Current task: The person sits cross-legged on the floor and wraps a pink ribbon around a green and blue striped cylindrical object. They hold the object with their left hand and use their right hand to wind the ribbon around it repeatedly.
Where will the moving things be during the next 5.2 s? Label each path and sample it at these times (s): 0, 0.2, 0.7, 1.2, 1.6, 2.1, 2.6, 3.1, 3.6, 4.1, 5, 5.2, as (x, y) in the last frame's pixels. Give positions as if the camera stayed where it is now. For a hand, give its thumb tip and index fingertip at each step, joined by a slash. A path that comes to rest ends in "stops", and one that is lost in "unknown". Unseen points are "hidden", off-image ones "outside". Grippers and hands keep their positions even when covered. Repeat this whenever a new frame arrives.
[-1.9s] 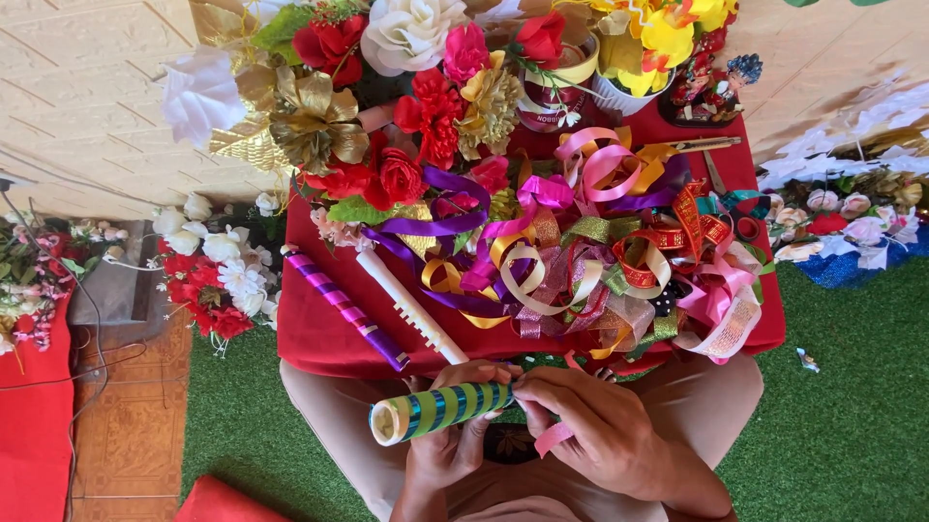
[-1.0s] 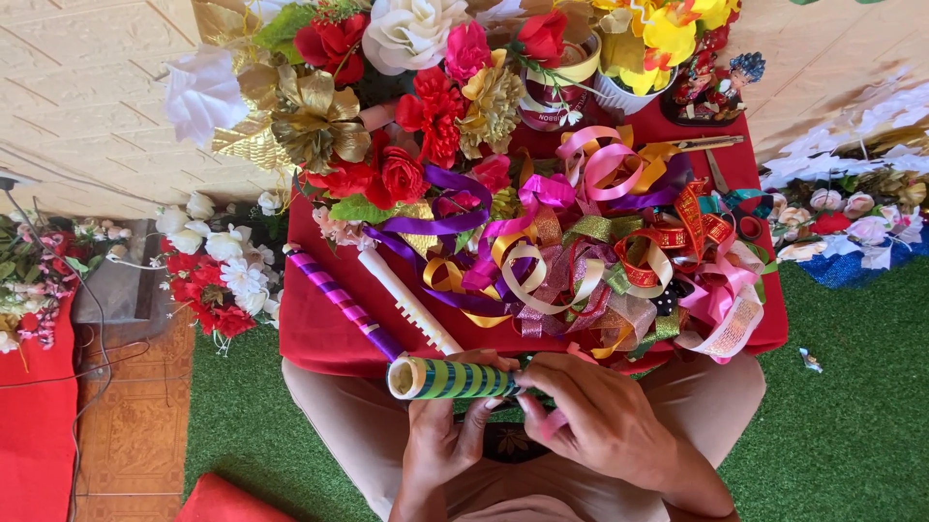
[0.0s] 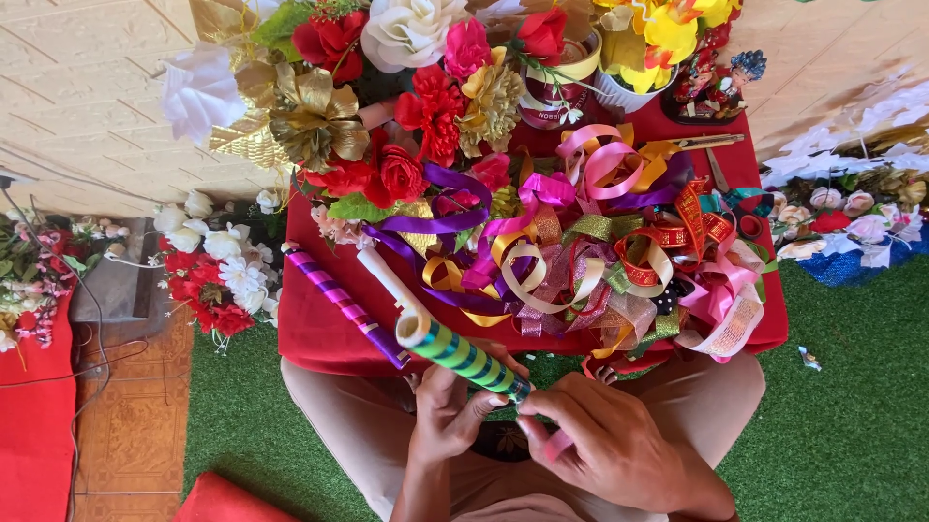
green and blue striped tube: (467, 360) (465, 346) (478, 350) (488, 352) (490, 350) (492, 348) (494, 349) (496, 345) (495, 338) (476, 337) (444, 362) (448, 362)
pink ribbon strip: (556, 444) (575, 433) (561, 391) (578, 393) (579, 397) (578, 391) (581, 389) (582, 390) (577, 384) (545, 358) (518, 359) (522, 356)
left hand: (503, 396)/(501, 353) (493, 395)/(501, 348) (496, 402)/(514, 356) (515, 401)/(519, 352) (521, 399)/(518, 351) (522, 399)/(519, 351) (522, 398)/(518, 355) (522, 395)/(518, 352) (526, 387)/(520, 348) (509, 380)/(504, 341) (499, 386)/(481, 351) (501, 383)/(485, 347)
right hand: (524, 421)/(528, 413) (618, 486)/(526, 402) (549, 394)/(546, 380) (551, 393)/(557, 389) (551, 397)/(553, 391) (546, 396)/(553, 384) (548, 391)/(555, 381) (548, 393)/(553, 378) (545, 390)/(546, 371) (550, 355)/(553, 329) (517, 376)/(527, 350) (524, 367)/(546, 352)

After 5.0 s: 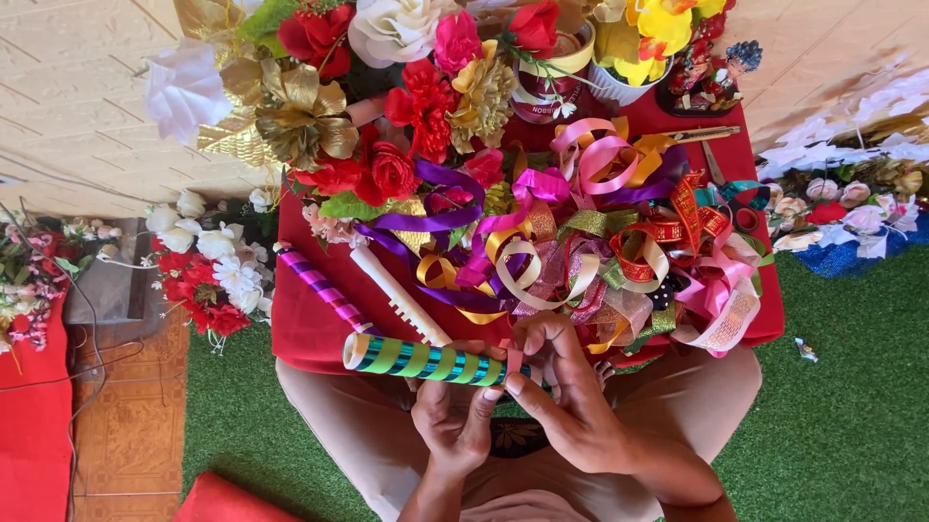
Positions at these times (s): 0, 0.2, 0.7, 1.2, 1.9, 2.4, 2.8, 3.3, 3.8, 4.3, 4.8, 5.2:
green and blue striped tube: (440, 364) (444, 363) (440, 346) (443, 321) (442, 344) (450, 344) (452, 342) (452, 340) (437, 348) (431, 348) (433, 354) (423, 348)
pink ribbon strip: (515, 360) (519, 357) (505, 366) (500, 365) (499, 372) (508, 374) (512, 375) (515, 374) (498, 374) (493, 368) (493, 363) (484, 354)
left hand: (496, 386)/(477, 351) (498, 383)/(482, 347) (478, 381)/(476, 335) (474, 372)/(477, 324) (475, 384)/(473, 334) (488, 383)/(483, 338) (491, 384)/(486, 335) (496, 385)/(487, 333) (473, 384)/(461, 337) (472, 380)/(451, 332) (474, 377)/(450, 335) (467, 368)/(442, 330)
right hand: (514, 377)/(524, 351) (521, 368)/(543, 352) (545, 366)/(539, 335) (485, 414)/(487, 377) (514, 395)/(508, 364) (525, 376)/(505, 350) (514, 381)/(508, 362) (506, 384)/(506, 363) (540, 373)/(495, 357) (491, 358)/(493, 343) (494, 365)/(489, 340) (489, 354)/(485, 343)

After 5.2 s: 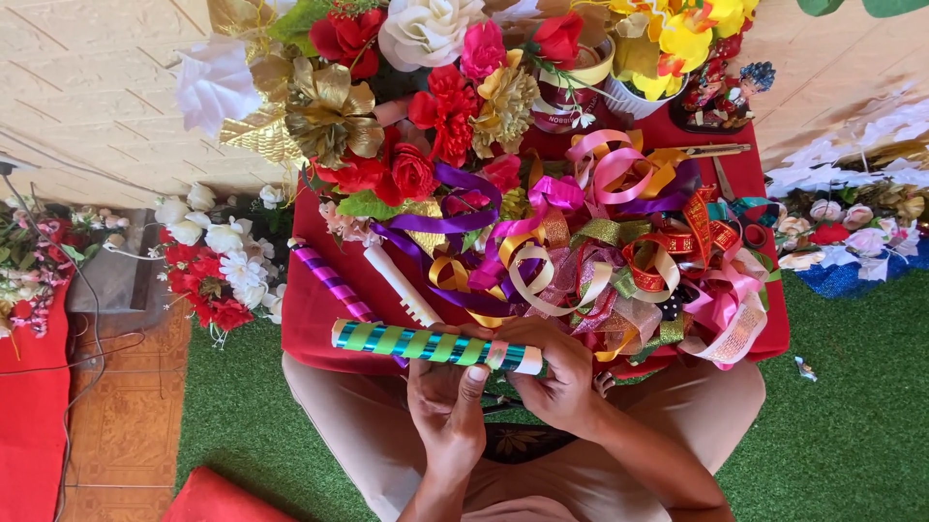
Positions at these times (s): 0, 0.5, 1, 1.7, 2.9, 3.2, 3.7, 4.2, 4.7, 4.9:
green and blue striped tube: (437, 347) (429, 347) (428, 349) (415, 344) (448, 336) (460, 337) (470, 342) (474, 347) (478, 346) (482, 345)
pink ribbon strip: (496, 355) (490, 341) (496, 351) (468, 337) (551, 284) (537, 363) (541, 354) (539, 374) (542, 386) (537, 393)
left hand: (481, 368)/(456, 330) (478, 355)/(447, 331) (475, 348)/(441, 332) (459, 351)/(426, 325) (472, 370)/(472, 310) (474, 380)/(483, 313) (483, 387)/(490, 310) (491, 393)/(498, 323) (499, 395)/(501, 323) (502, 396)/(500, 336)
right hand: (501, 355)/(498, 344) (497, 365)/(486, 344) (506, 384)/(500, 388) (485, 351)/(476, 335) (541, 326)/(530, 297) (582, 348)/(546, 329) (560, 333)/(545, 337) (548, 371)/(543, 364) (550, 379)/(545, 381) (546, 391)/(541, 388)

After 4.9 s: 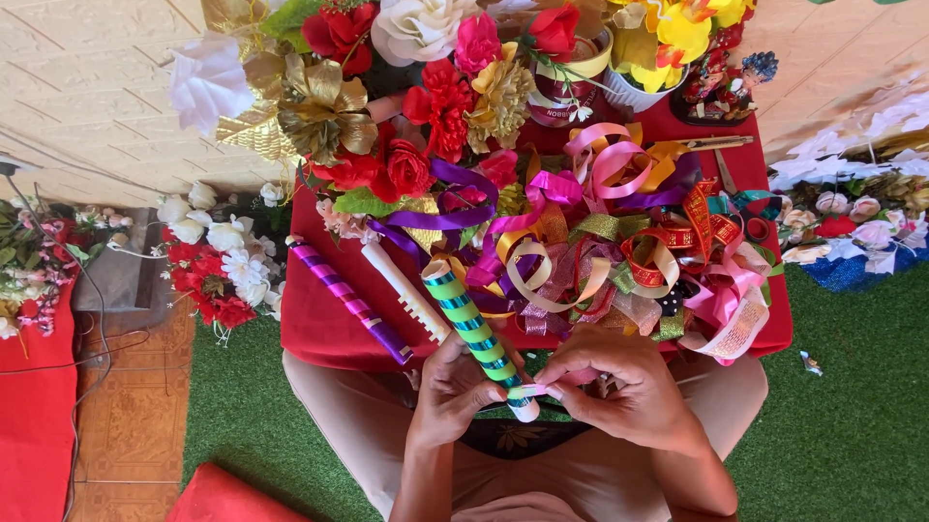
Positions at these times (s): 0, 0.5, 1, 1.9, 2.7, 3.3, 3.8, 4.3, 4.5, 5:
green and blue striped tube: (480, 341) (481, 342) (487, 339) (440, 342) (428, 353) (432, 366) (435, 388) (442, 390) (441, 388) (437, 385)
pink ribbon strip: (536, 389) (549, 386) (558, 382) (524, 359) (515, 347) (519, 348) (511, 353) (503, 390) (503, 386) (498, 377)
left hand: (500, 392)/(499, 332) (504, 396)/(499, 332) (510, 392)/(505, 326) (486, 379)/(463, 327) (482, 381)/(450, 333) (493, 380)/(480, 347) (494, 401)/(470, 370) (495, 398)/(471, 374) (492, 395)/(466, 371) (485, 390)/(459, 368)
right hand: (544, 387)/(540, 383) (544, 382)/(539, 382) (541, 381)/(534, 377) (494, 401)/(498, 391) (482, 388)/(501, 360) (488, 380)/(510, 359) (485, 404)/(505, 373) (503, 404)/(505, 378) (496, 394)/(507, 365) (492, 374)/(494, 356)

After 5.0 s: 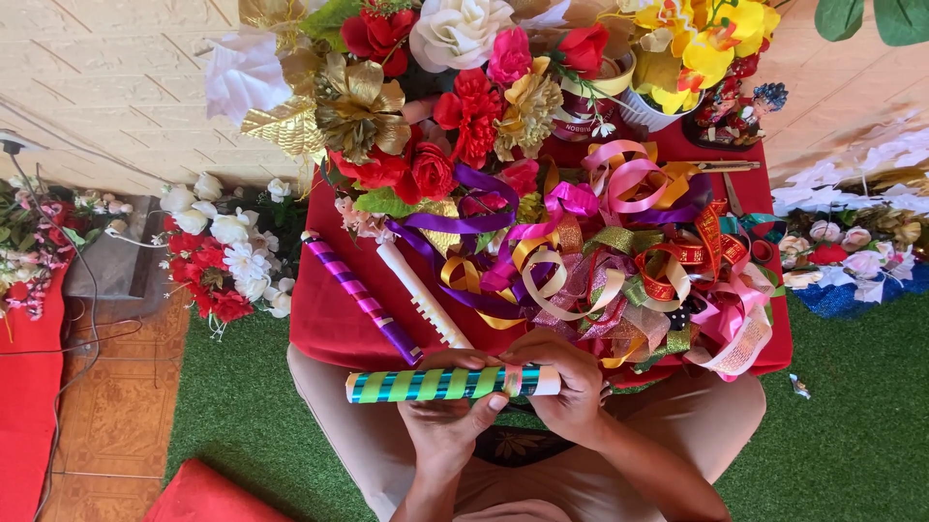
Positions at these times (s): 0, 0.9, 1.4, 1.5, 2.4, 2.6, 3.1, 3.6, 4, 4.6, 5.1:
green and blue striped tube: (453, 384) (453, 357) (467, 371) (468, 376) (479, 391) (476, 390) (457, 369) (437, 347) (433, 338) (456, 343) (476, 356)
pink ribbon strip: (512, 380) (511, 364) (533, 390) (541, 402) (541, 381) (536, 390) (515, 362) (495, 339) (502, 347) (544, 380) (564, 342)
left hand: (502, 391)/(475, 368) (499, 355)/(472, 337) (512, 374)/(489, 352) (516, 383)/(495, 359) (525, 411)/(507, 381) (520, 412)/(503, 379) (503, 384)/(480, 355) (482, 351)/(455, 330) (480, 335)/(452, 319) (502, 347)/(478, 327) (519, 368)/(501, 343)
right hand: (507, 376)/(509, 358) (520, 397)/(518, 402) (554, 409)/(530, 399) (568, 401)/(536, 388) (546, 362)/(543, 358) (548, 364)/(540, 350) (525, 369)/(521, 345) (508, 363)/(504, 354) (509, 378)/(507, 352) (539, 390)/(536, 371) (583, 333)/(576, 320)

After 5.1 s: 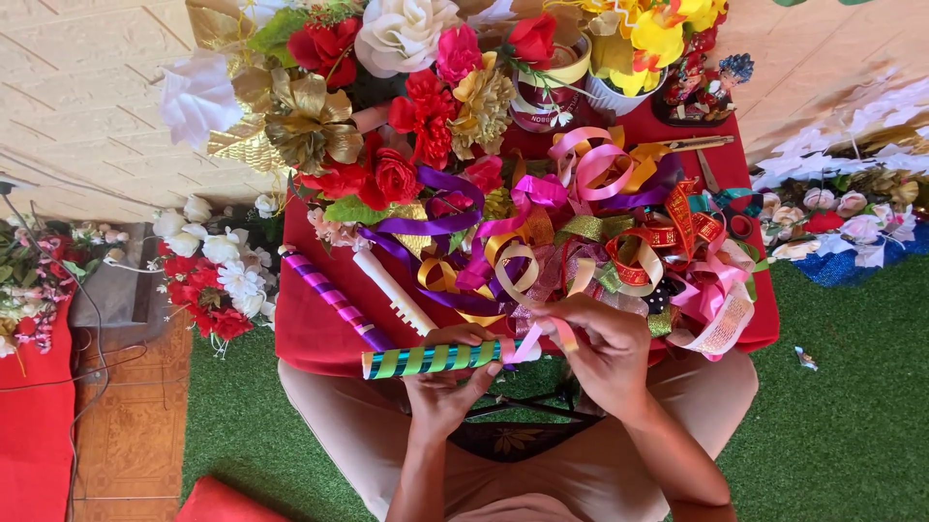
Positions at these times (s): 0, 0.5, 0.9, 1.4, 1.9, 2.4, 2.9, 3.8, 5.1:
green and blue striped tube: (451, 357) (453, 364) (424, 356) (397, 332) (411, 332) (420, 329) (423, 328) (430, 325) (420, 336)
pink ribbon strip: (534, 336) (525, 348) (492, 349) (462, 322) (479, 322) (482, 319) (484, 322) (495, 323) (503, 358)
left hand: (495, 365)/(475, 341) (497, 384)/(479, 357) (468, 373)/(444, 344) (442, 329)/(413, 317) (460, 326)/(429, 315) (465, 327)/(440, 314) (470, 330)/(445, 312) (477, 333)/(457, 307) (469, 358)/(460, 328)
right hand: (552, 326)/(545, 314) (538, 308)/(552, 288) (508, 323)/(499, 314) (478, 345)/(480, 352) (496, 349)/(497, 360) (512, 342)/(500, 334) (503, 331)/(494, 323) (511, 336)/(521, 323) (540, 362)/(525, 303)

